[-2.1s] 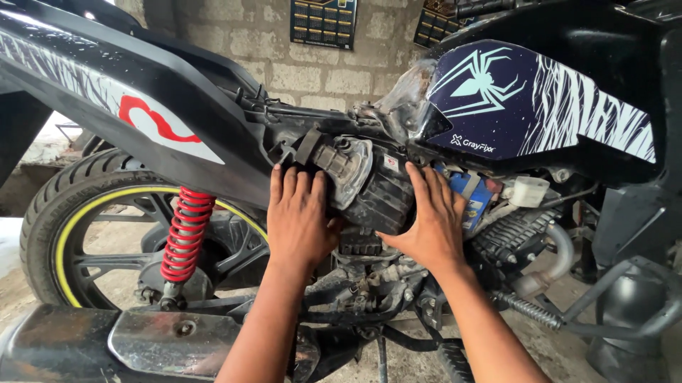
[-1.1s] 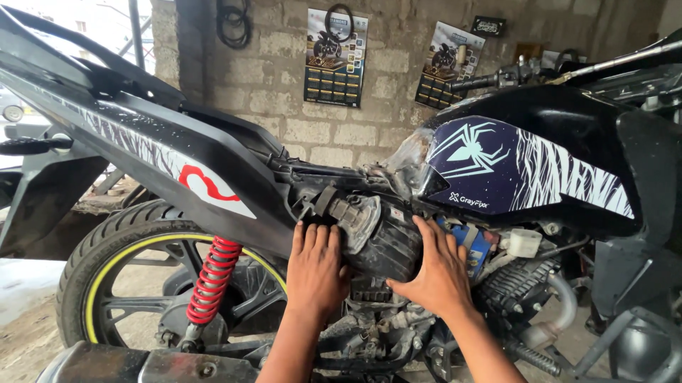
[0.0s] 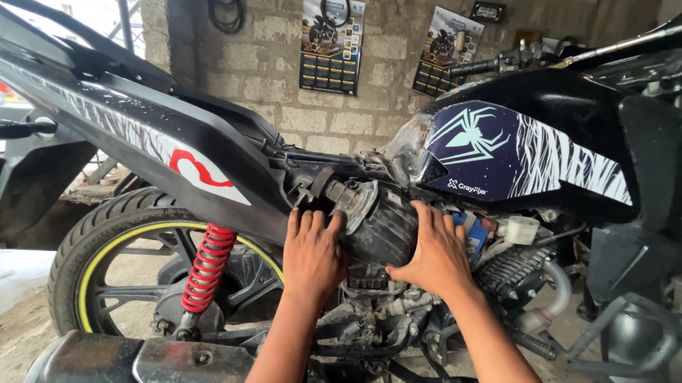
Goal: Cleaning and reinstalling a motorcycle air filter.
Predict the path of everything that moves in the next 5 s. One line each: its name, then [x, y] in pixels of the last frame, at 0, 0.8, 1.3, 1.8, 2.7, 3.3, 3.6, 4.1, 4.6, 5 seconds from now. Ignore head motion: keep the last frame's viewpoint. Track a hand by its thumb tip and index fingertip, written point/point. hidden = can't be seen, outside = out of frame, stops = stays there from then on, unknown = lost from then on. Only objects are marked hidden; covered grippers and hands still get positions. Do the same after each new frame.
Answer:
left hand: [338, 248]/[337, 213] [336, 244]/[335, 215] [336, 249]/[335, 216] [338, 251]/[332, 217] [334, 247]/[326, 214] [329, 234]/[324, 219] stops
right hand: [391, 273]/[417, 199] [369, 271]/[377, 180] [376, 271]/[377, 182] [375, 272]/[380, 183] [350, 215]/[322, 176] [324, 201]/[322, 179] [329, 198]/[322, 180] [367, 257]/[385, 180] [380, 272]/[413, 205] [379, 274]/[409, 207]

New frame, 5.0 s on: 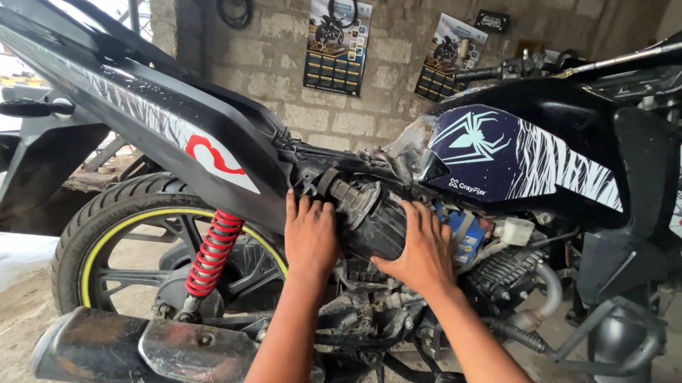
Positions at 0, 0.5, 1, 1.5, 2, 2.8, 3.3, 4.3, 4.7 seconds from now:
left hand: [326, 219]/[327, 212] [327, 221]/[328, 212] [328, 222]/[329, 214] [328, 221]/[328, 212] [329, 220]/[329, 213] [334, 220]/[331, 213] [335, 222]/[330, 211] [337, 235]/[330, 216] [363, 238]/[354, 220]
right hand: [375, 261]/[406, 199] [384, 265]/[417, 201] [387, 269]/[410, 197] [378, 267]/[403, 188] [377, 263]/[388, 186] [346, 215]/[332, 175] [347, 239]/[333, 179] [368, 264]/[398, 192] [400, 275]/[433, 216]

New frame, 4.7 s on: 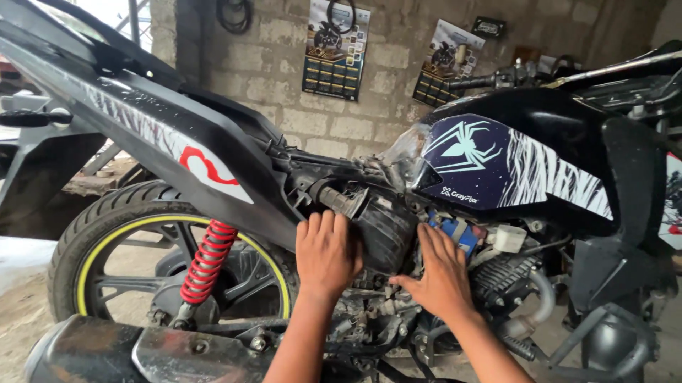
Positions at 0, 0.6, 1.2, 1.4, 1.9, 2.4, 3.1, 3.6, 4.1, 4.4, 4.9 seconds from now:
left hand: [353, 244]/[343, 226] [365, 261]/[370, 276] [329, 259]/[327, 260] [334, 257]/[334, 260] [333, 255]/[332, 265] [332, 255]/[329, 264] [307, 257]/[308, 272] [363, 224]/[342, 215] [343, 228]/[338, 221] [317, 247]/[304, 271] [333, 251]/[306, 262]
right hand: [390, 280]/[423, 222] [386, 274]/[423, 220] [374, 273]/[410, 199] [373, 272]/[409, 197] [379, 268]/[409, 201] [378, 267]/[409, 204] [379, 275]/[415, 200] [394, 285]/[433, 217] [376, 282]/[423, 210] [383, 277]/[424, 203] [387, 275]/[424, 205]

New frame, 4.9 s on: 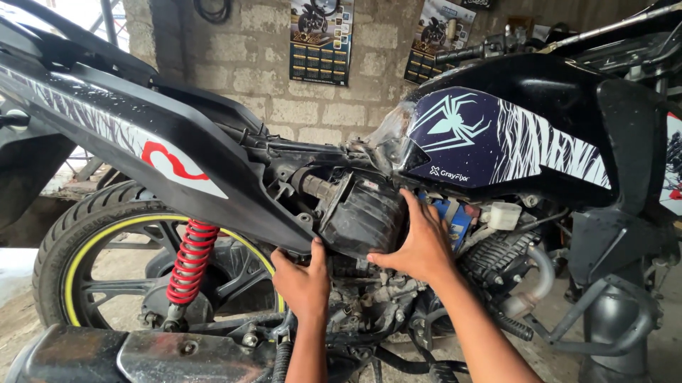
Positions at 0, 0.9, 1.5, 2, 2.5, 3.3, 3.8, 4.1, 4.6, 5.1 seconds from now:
black plastic air filter housing: [360, 213] [360, 211] [360, 213] [362, 215] [349, 206] [353, 216] [358, 201] [363, 203] [361, 209] [376, 207]
left hand: [317, 239]/[291, 252] [317, 240]/[290, 248] [317, 239]/[293, 248] [316, 240]/[292, 251] [316, 237]/[294, 245] [307, 238]/[292, 249] [341, 244]/[332, 241] [364, 236]/[328, 236] [361, 232]/[333, 243] [367, 232]/[343, 242]
right hand: [372, 259]/[407, 187] [378, 258]/[407, 185] [372, 262]/[406, 191] [373, 262]/[405, 190] [302, 203]/[290, 162] [331, 168]/[339, 144] [294, 172]/[295, 169] [295, 202]/[291, 147] [390, 279]/[417, 194] [391, 264]/[429, 198]

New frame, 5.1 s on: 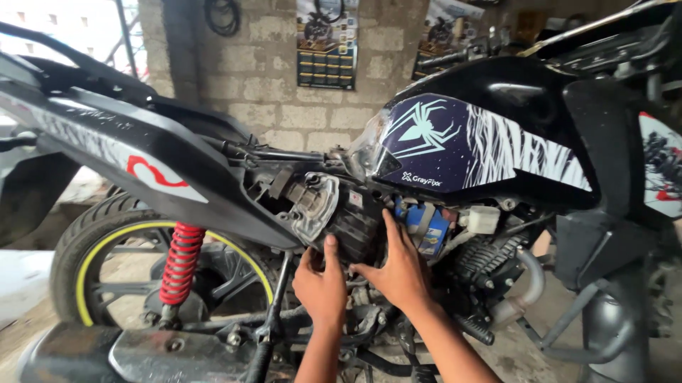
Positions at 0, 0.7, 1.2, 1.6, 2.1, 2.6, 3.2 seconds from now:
black plastic air filter housing: [341, 215] [339, 220] [328, 215] [316, 223] [315, 228] [324, 224] [330, 224]
left hand: [330, 238]/[313, 248] [328, 240]/[326, 256] [304, 209]/[327, 228] [308, 211]/[319, 235] [301, 214]/[312, 236] [303, 218]/[316, 249] [304, 230]/[320, 259]
right hand: [353, 269]/[390, 206] [352, 226]/[386, 206] [342, 192]/[373, 194] [329, 220]/[369, 214] [321, 224]/[351, 231] [324, 241]/[344, 241] [313, 242]/[339, 241]

